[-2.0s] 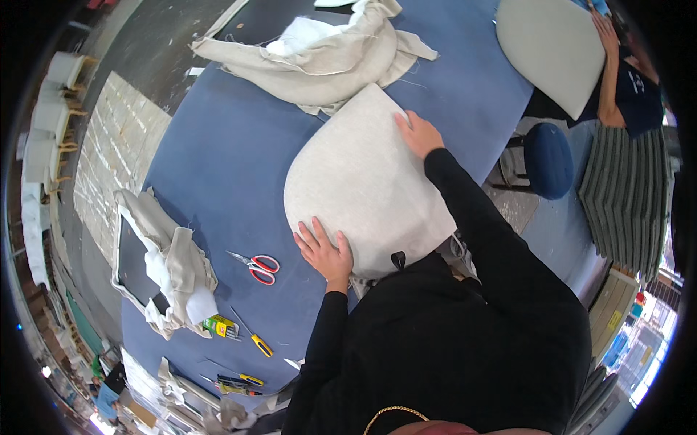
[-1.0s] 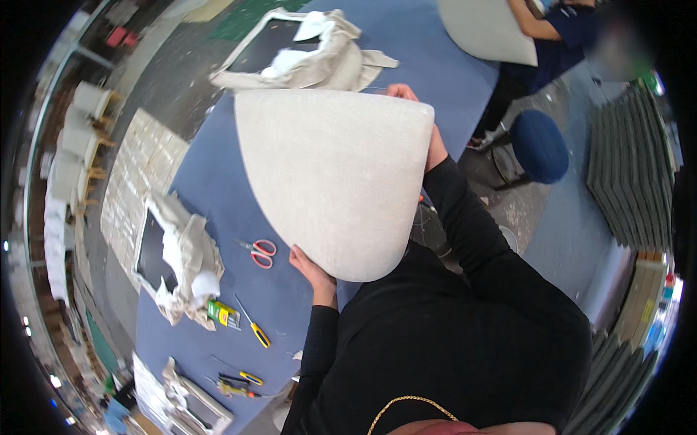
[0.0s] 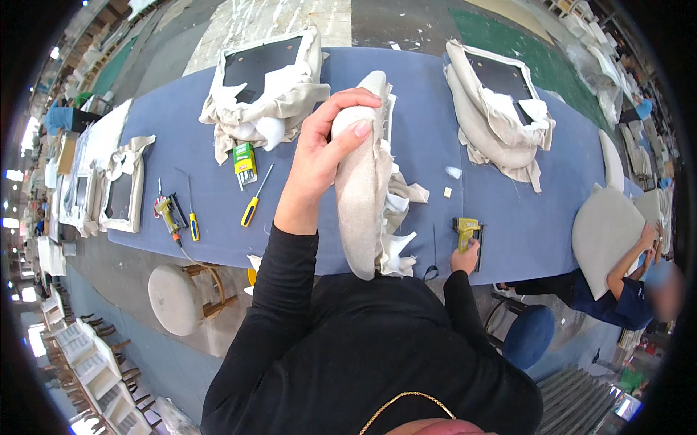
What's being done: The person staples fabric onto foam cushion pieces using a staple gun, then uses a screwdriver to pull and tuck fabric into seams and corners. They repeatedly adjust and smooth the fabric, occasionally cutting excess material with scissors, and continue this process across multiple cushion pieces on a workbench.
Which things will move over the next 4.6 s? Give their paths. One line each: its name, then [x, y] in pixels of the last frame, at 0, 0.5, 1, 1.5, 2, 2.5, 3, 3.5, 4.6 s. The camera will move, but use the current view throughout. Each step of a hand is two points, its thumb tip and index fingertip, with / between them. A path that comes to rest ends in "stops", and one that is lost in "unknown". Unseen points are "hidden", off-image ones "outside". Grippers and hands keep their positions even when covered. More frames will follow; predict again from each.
beige upholstered seat cushion: [365, 179] [402, 185] [412, 192] [411, 194] [385, 186] [403, 191] [444, 190] [453, 177] [482, 205]
yellow pneumatic staple gun: [468, 236] [506, 216] [474, 247] [488, 251] [477, 241] stops
left hand: [367, 129]/[375, 108] [432, 168]/[438, 122] [427, 194]/[450, 127] [426, 202]/[449, 127] [291, 244]/[297, 206] [256, 147]/[261, 130] [468, 149]/[467, 121] [473, 168]/[477, 134] [462, 111]/[481, 127]
right hand: [458, 250]/[473, 237] [496, 218]/[496, 211] [484, 264]/[489, 226] [484, 255]/[499, 218] [451, 248]/[475, 235] [470, 262]/[497, 212] [426, 211]/[474, 174] [422, 208]/[478, 169] [500, 113]/[511, 90]

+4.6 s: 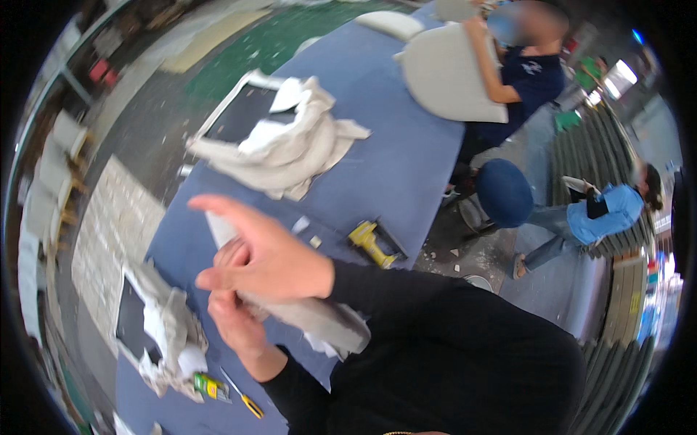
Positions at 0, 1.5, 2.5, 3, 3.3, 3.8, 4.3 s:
beige upholstered seat cushion: [305, 310] [271, 296] [302, 291] [303, 292] [313, 292] [251, 297] [252, 336]
yellow pneumatic staple gun: [376, 243] [376, 243] [430, 254] [400, 276] [420, 235] [402, 215] [402, 215]
thin metal upholstery needle: [358, 283] [358, 283] [358, 283] [358, 283] [358, 283] [358, 283] [352, 265]
left hand: [202, 304]/[233, 257] [299, 323]/[227, 272] [341, 263]/[292, 201] [344, 262]/[300, 201] [332, 266]/[275, 204] [206, 393]/[182, 407] [274, 367]/[234, 373]
right hand: [205, 286]/[204, 206] [323, 342]/[282, 256] [424, 265]/[406, 232] [413, 288]/[390, 247] [413, 247]/[396, 224] [369, 228]/[371, 215] [338, 228]/[333, 233]

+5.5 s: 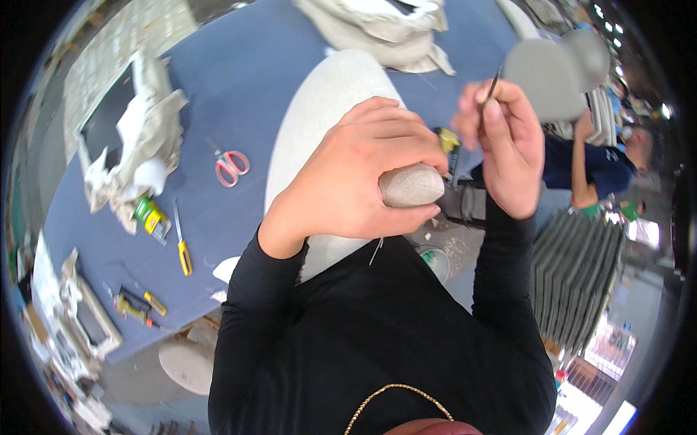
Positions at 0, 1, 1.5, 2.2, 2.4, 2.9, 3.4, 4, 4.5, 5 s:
beige upholstered seat cushion: [338, 152] [387, 140] [377, 139] [346, 123] [254, 145] [240, 165] [267, 218] [338, 197] [359, 208] [340, 133]
thin metal upholstery needle: [492, 89] [490, 188] [477, 177] [391, 157] [367, 153] [370, 128] [372, 107] [435, 229] [369, 184] [350, 172]
left hand: [422, 204]/[436, 171] [467, 190]/[475, 166] [463, 187]/[474, 162] [394, 130]/[401, 89] [256, 80]/[240, 32] [297, 250]/[266, 232] [304, 240]/[252, 188] [392, 246]/[384, 182] [412, 318]/[444, 261] [331, 171]/[282, 103]
right hand: [489, 104]/[475, 94] [492, 190]/[490, 179] [489, 193]/[486, 177] [432, 135]/[429, 134] [375, 118]/[360, 119] [238, 39]/[230, 47] [372, 66]/[374, 66] [432, 223]/[431, 208] [469, 192]/[445, 189] [352, 140]/[352, 135]

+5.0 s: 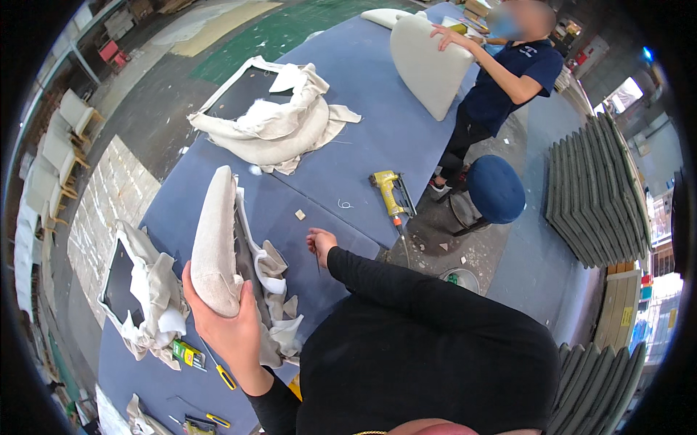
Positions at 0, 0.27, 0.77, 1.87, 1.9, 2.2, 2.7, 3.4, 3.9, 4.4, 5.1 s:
beige upholstered seat cushion: [234, 261] [232, 271] [278, 355] [201, 368] [201, 369] [106, 397] hidden outside outside outside outside
left hand: [245, 286]/[190, 263] [253, 354]/[201, 331] [259, 393]/[231, 390] outside/[263, 425] outside/[261, 426] outside outside outside outside outside outside
right hand: [307, 232]/[307, 227] [298, 203]/[293, 209] [271, 231]/[266, 232] [180, 328]/[169, 317] [177, 330]/[167, 319] [149, 346]/[140, 331] outside outside [223, 433]/[205, 423] [242, 407]/[226, 374] [243, 404]/[224, 374]

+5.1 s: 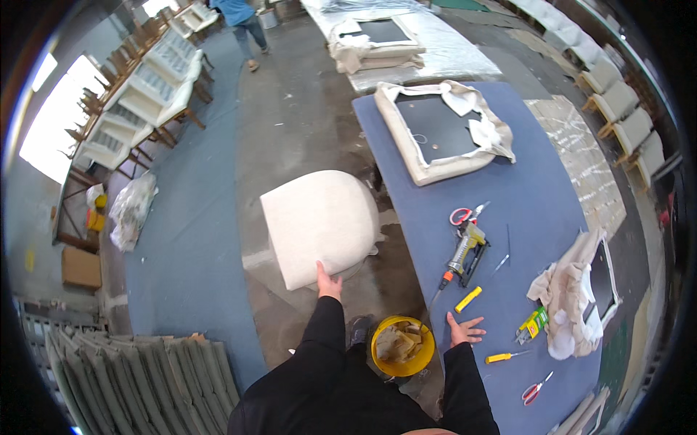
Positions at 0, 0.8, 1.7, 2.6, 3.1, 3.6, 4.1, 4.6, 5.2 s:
beige upholstered seat cushion: [321, 225] [296, 196] [281, 237] [342, 220] [385, 212] [432, 219] [519, 199] [510, 327] [575, 376]
left hand: [317, 260]/[323, 271] [265, 195]/[251, 195] [267, 238]/[247, 231] [366, 215]/[355, 171] [429, 222]/[443, 172] [464, 203]/[463, 145] [551, 196]/[499, 109] [548, 329]/[548, 293] [545, 400]/[553, 390]
right hand: [446, 312]/[483, 319] [439, 310]/[477, 316] [446, 302]/[486, 317] [437, 308]/[479, 322] [440, 308]/[483, 320] [438, 308]/[478, 322] [448, 290]/[470, 309] [521, 421]/[516, 404] outside/[526, 432]

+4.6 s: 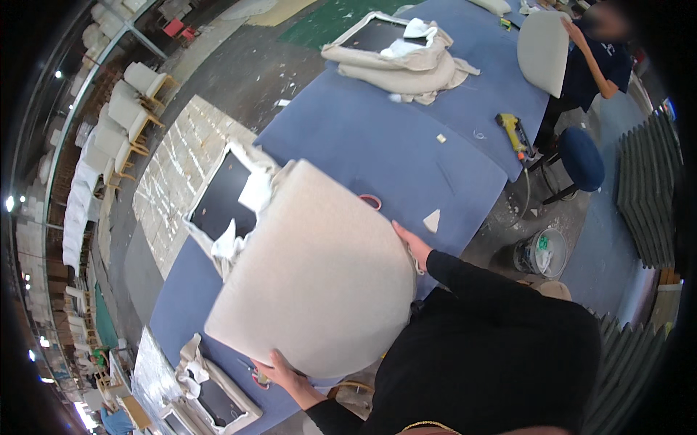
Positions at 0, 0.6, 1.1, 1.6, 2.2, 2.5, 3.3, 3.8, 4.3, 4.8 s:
beige upholstered seat cushion: [316, 277] [325, 127] stops
beige cushion with black backing: [387, 43] [387, 43] [387, 43] [387, 43] [387, 43] [387, 43] [387, 43] [383, 48] [409, 64] [453, 99]
left hand: [272, 350]/[251, 345] [345, 248]/[332, 233] [409, 349]/[400, 344] [408, 324]/[394, 317] [512, 250]/[500, 239] [523, 217]/[515, 210] [385, 83]/[384, 91] [372, 68]/[368, 76] [382, 88]/[384, 92] [442, 166]/[411, 148]
right hand: [394, 222]/[380, 235] [416, 154]/[414, 153] [506, 278]/[509, 276] [516, 283]/[515, 279] [569, 285]/[561, 290] [568, 273]/[563, 275] [558, 225]/[558, 225] [554, 219]/[553, 222] [554, 214]/[552, 214] [530, 140]/[526, 139]

